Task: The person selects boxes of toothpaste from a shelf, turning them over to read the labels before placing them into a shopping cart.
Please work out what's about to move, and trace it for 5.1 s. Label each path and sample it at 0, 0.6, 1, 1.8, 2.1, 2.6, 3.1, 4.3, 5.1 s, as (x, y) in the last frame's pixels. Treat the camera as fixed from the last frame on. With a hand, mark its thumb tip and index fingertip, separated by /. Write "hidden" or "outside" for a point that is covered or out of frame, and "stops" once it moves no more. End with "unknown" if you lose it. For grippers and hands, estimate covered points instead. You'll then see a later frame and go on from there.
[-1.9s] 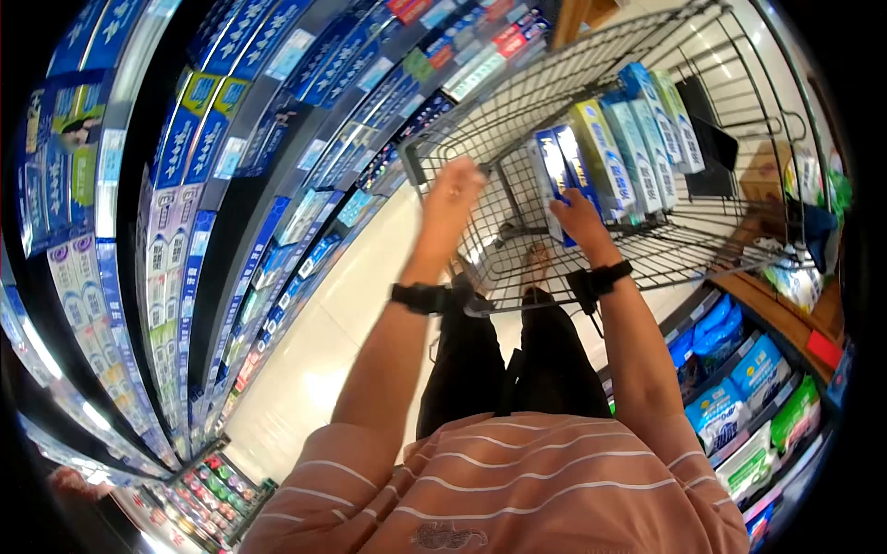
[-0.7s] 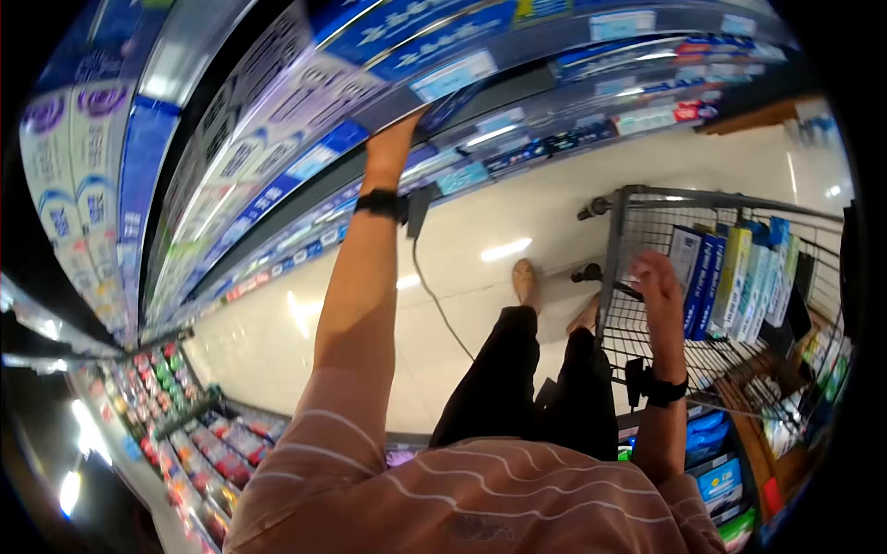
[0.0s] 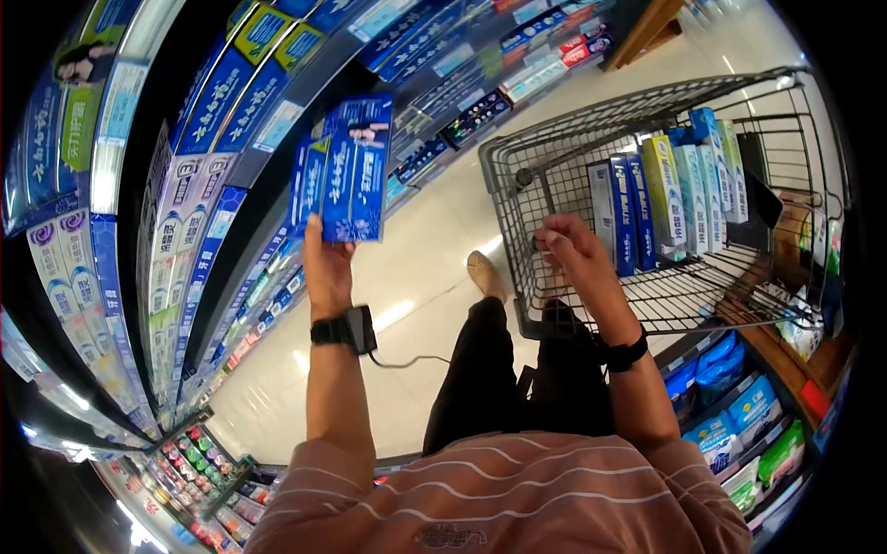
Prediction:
wire shopping cart: (658, 208) (658, 208) (658, 208) (658, 208) (658, 208) (676, 198) (676, 189) (705, 186) (705, 186)
blue toothpaste value pack: (342, 169) (516, 210) (574, 187) (673, 190) stops
blue toothpaste value pack: hidden hidden hidden hidden hidden hidden (317, 146) (562, 172) (653, 172)
left hand: (310, 216)/(327, 208) (511, 276)/(495, 254) (600, 252)/(582, 242) (282, 143)/(265, 135) (275, 145)/(262, 137) (286, 147)/(277, 138) (273, 162)/(281, 158) (593, 198)/(582, 185) (682, 204)/(673, 194)
right hand: (550, 233)/(544, 225) (606, 246)/(592, 230) (613, 216)/(605, 210) (588, 242)/(601, 224) (561, 234)/(577, 216) (513, 287)/(535, 266) (516, 308)/(529, 297) (660, 233)/(640, 229) (685, 222)/(671, 214)

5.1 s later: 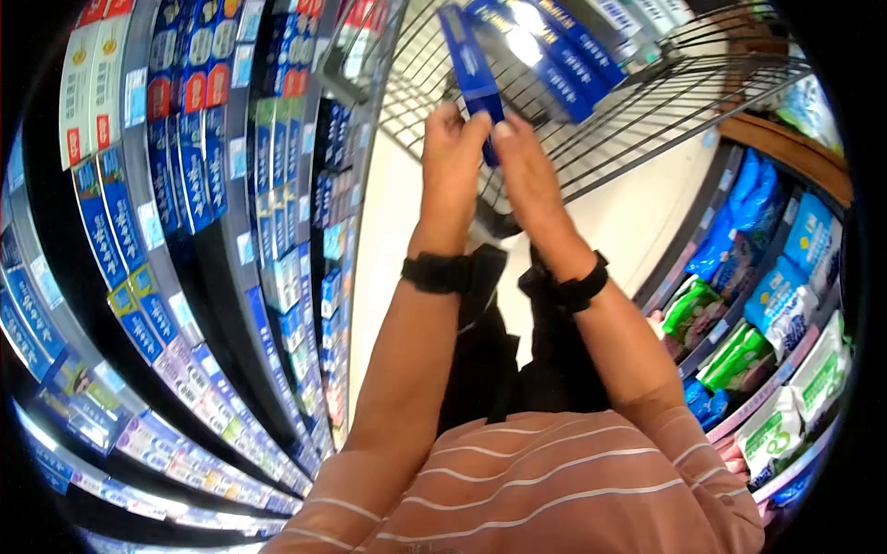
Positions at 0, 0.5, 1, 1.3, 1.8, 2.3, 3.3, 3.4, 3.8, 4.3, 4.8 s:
wire shopping cart: (568, 90) (568, 90) (568, 90) (568, 90) (568, 90) (568, 90) (568, 90) (568, 90) (568, 90) (589, 27) outside
blue toothpaste value pack: (473, 76) (487, 88) (498, 64) stops
blue toothpaste value pack: hidden hidden hidden hidden hidden (240, 295) (446, 86) (451, 90) (459, 96) (473, 109) (446, 128)
left hand: (481, 111)/(477, 100) (383, 155)/(388, 135) (195, 269)/(196, 267) (193, 266)/(195, 263) (198, 286)/(200, 278) (233, 346)/(237, 327) (436, 212)/(365, 168) (457, 206)/(399, 157) (461, 168)/(447, 136) (507, 88)/(478, 102) (476, 103)/(432, 116)
right hand: (504, 128)/(502, 120) (511, 125)/(527, 97) (340, 218)/(336, 177) (298, 237)/(296, 206) (295, 275)/(286, 248) (347, 287)/(328, 259) (362, 53)/(393, 93) (388, 58)/(410, 76) (455, 116)/(472, 92) (650, 116)/(650, 80) (688, 142)/(692, 119)

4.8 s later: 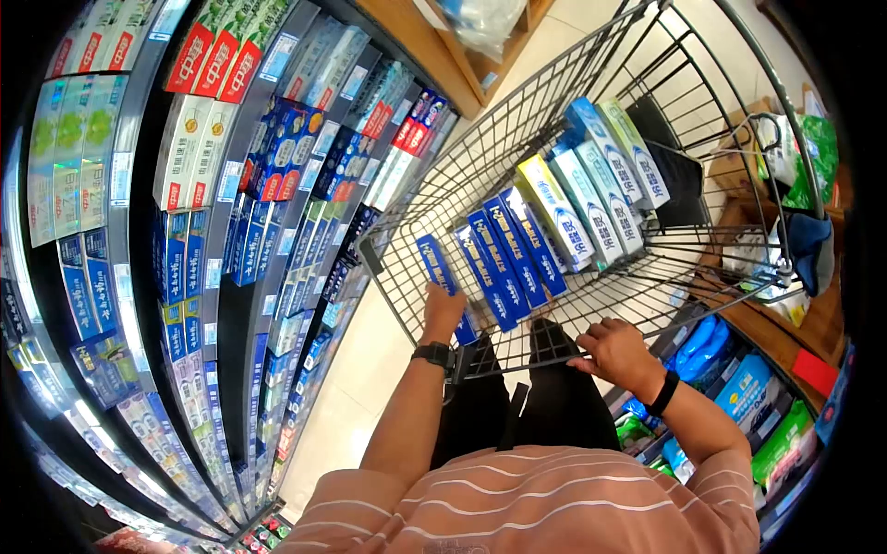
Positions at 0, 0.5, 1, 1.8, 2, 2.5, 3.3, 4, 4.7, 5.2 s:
wire shopping cart: (582, 208) (580, 206) (582, 216) (561, 199) (557, 197) (539, 223) stops
blue toothpaste value pack: (442, 284) (470, 276) (462, 278) (467, 269) (455, 262) stops
left hand: (461, 292)/(432, 285) (492, 282)/(482, 277) (482, 282)/(476, 273) (473, 279)/(454, 262) (384, 287)/(380, 270) (230, 298)/(225, 293) (241, 284)/(233, 278) (263, 290)/(245, 276) (248, 289)/(241, 278) (250, 283)/(238, 280)
right hand: (573, 365)/(587, 349) (576, 358)/(588, 349) (578, 358)/(589, 350) (575, 354)/(589, 342) (578, 352)/(585, 337) (409, 361)/(405, 337) (277, 283)/(287, 270) (253, 253)/(278, 248) (269, 245)/(285, 245) (302, 286)/(309, 288)

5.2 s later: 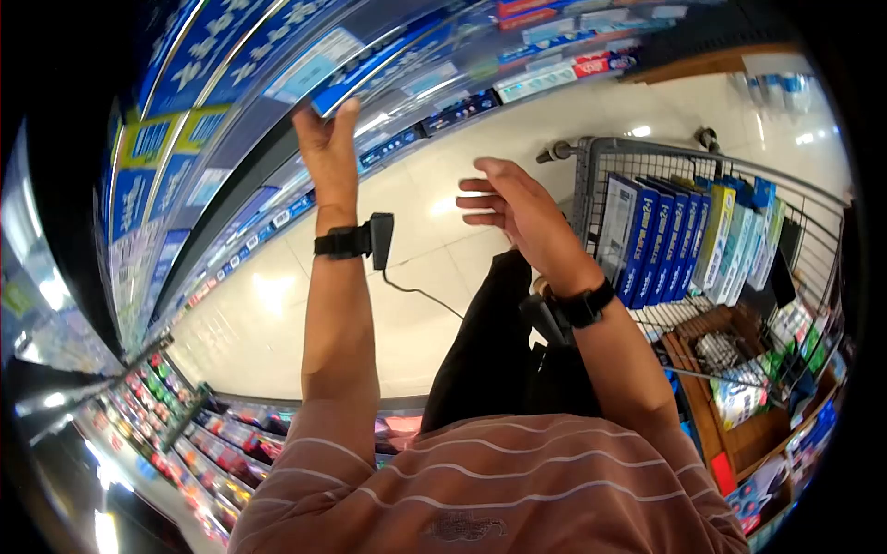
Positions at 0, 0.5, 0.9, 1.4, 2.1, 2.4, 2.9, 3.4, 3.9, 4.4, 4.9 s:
long blue toothpaste box: (388, 58) (422, 105) (466, 198) (523, 285) (528, 266) (532, 254) (569, 244) (578, 271) (583, 276) (585, 277) (590, 276)
left hand: (356, 100)/(319, 82) (388, 150)/(367, 135) (405, 239)/(408, 222) (432, 301)/(450, 280) (428, 263)/(450, 242) (421, 241)/(452, 231) (468, 204)/(474, 181) (467, 126)/(453, 81) (464, 119)/(457, 78) stops
right hand: (496, 167)/(473, 166) (544, 250)/(519, 240) (587, 292)/(560, 273) (643, 276)/(624, 226) (621, 253)/(608, 212) (618, 247)/(606, 209) (650, 264)/(646, 229) (655, 292)/(649, 260) (646, 298)/(641, 268) stops

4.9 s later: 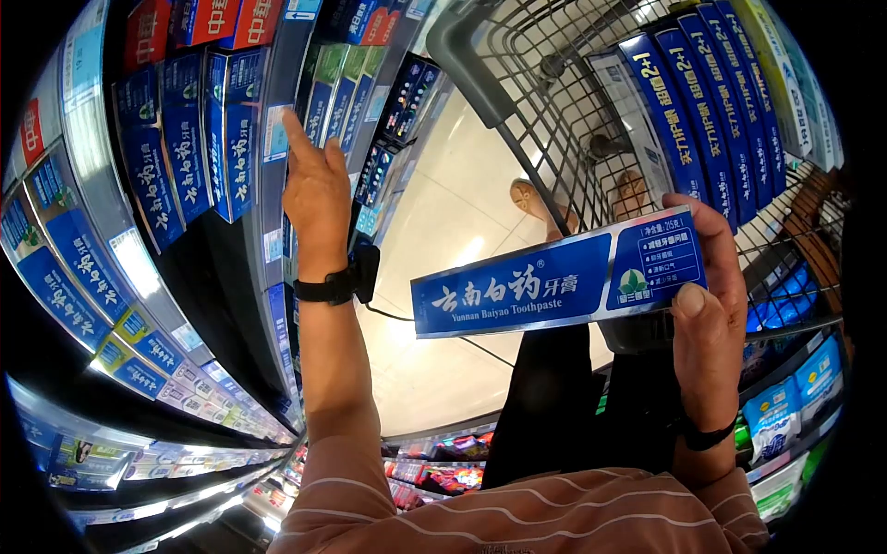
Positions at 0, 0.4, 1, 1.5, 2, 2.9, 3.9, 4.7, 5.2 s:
long blue toothpaste box: (559, 277) (562, 276) (557, 278) (554, 276) (555, 277) (541, 280) outside outside outside
left hand: (332, 145)/(283, 117) (333, 146)/(285, 117) (330, 147)/(283, 118) (330, 147)/(284, 117) (332, 147)/(283, 116) (388, 291)/(411, 232) (287, 473)/(350, 462) outside outside
right hand: (682, 286)/(675, 198) (686, 285)/(669, 201) (672, 285)/(666, 203) (671, 277)/(665, 202) (670, 280)/(665, 205) (703, 252)/(645, 219) unknown

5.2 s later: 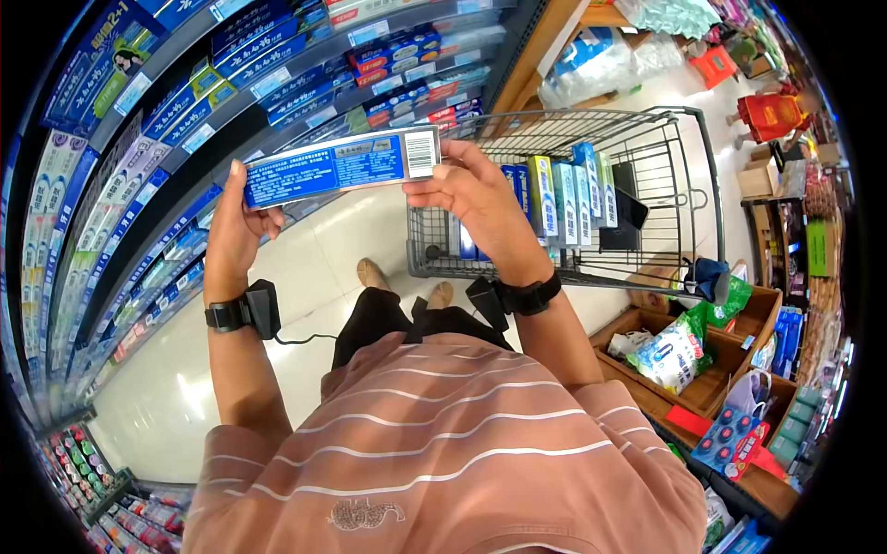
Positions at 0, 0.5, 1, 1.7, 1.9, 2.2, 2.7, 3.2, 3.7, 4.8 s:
long blue toothpaste box: (341, 166) (347, 176) (344, 167) (314, 97) (312, 96) (312, 90) (308, 98) (304, 100) (306, 99) (303, 92)
left hand: (235, 162)/(275, 184) (244, 178)/(286, 178) (285, 186)/(289, 172) (273, 128)/(259, 111) (252, 111)/(251, 109) (258, 114)/(257, 108) (263, 104)/(264, 103) (260, 111)/(264, 111) (268, 130)/(263, 116) (252, 133)/(256, 116)
right hand: (438, 167)/(431, 148) (434, 173)/(428, 143) (392, 148)/(391, 150) (324, 95)/(330, 101) (322, 93)/(329, 100) (323, 84)/(324, 94) (325, 82)/(316, 99) (318, 83)/(307, 99) (318, 88)/(314, 104) (314, 83)/(302, 97)

